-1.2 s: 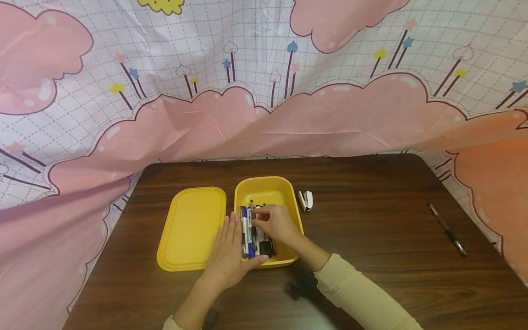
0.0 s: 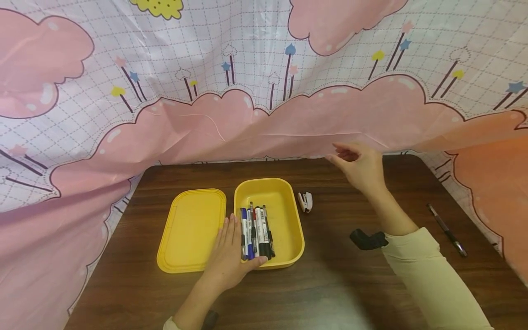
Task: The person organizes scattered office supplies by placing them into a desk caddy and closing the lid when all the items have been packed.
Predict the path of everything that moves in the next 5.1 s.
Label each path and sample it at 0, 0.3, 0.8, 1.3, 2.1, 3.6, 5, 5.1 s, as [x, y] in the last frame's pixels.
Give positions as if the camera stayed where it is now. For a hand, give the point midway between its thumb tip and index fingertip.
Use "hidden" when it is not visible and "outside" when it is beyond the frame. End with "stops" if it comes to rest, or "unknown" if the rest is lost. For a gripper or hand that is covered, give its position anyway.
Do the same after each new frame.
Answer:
clear pen with black grip: [448, 230] [448, 230] [448, 230] [448, 230] [447, 230] [424, 187] [268, 187] [264, 195]
right hand: [333, 151] [372, 146] [422, 151] [445, 189] [449, 219] [423, 184] [271, 188] [266, 195]

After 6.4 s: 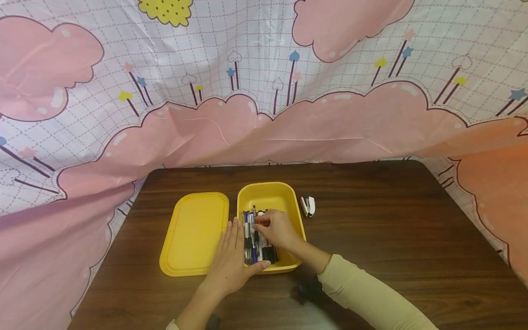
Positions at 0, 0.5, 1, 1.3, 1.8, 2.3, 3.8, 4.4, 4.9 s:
small white stapler: [309, 206] [309, 206] [309, 206] [309, 206] [309, 206] [309, 206] [308, 193] [286, 183] [274, 191]
right hand: [258, 222] [258, 216] [268, 179] [288, 156] [312, 159] [314, 179] [307, 189] [285, 177] [273, 186]

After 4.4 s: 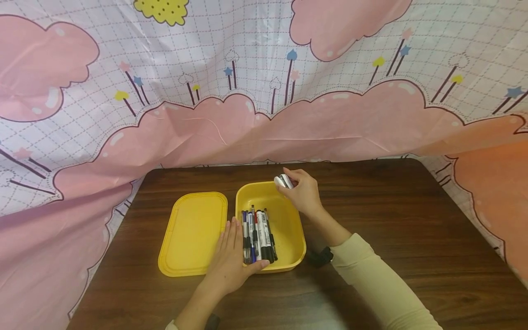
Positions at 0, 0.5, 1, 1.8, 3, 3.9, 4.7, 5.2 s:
small white stapler: [284, 182] [272, 191] [271, 201] [267, 208] [271, 209] hidden hidden [277, 214]
right hand: [283, 177] [271, 186] [271, 195] [268, 202] [266, 202] [265, 201] [266, 194] [275, 183]

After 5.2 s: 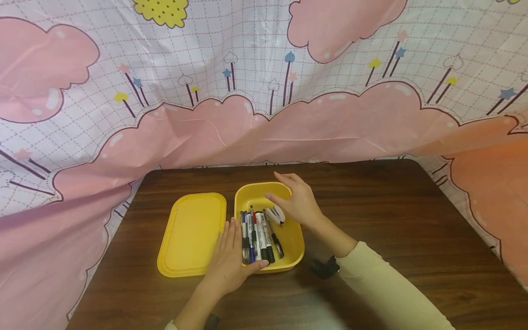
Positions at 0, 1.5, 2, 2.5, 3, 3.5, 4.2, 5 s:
right hand: [274, 184] [274, 230] [274, 235] [275, 237] [276, 239] [276, 240] [281, 235] [285, 232]

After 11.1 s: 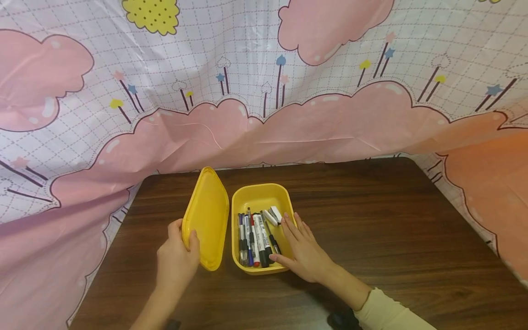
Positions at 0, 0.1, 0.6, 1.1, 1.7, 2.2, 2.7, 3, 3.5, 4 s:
yellow plastic lid: [206, 219] [208, 218] [225, 217] [226, 230] [237, 231] [242, 231] [243, 231] [246, 224] [260, 217] [265, 220]
left hand: [193, 227] [198, 227] [228, 230] [248, 239] [267, 246] [273, 248] [276, 249] [284, 257] [239, 226] [238, 233]
right hand: [280, 234] [280, 234] [280, 234] [281, 232] [282, 227] [274, 232] [274, 232] [278, 228] [289, 221] [295, 215]

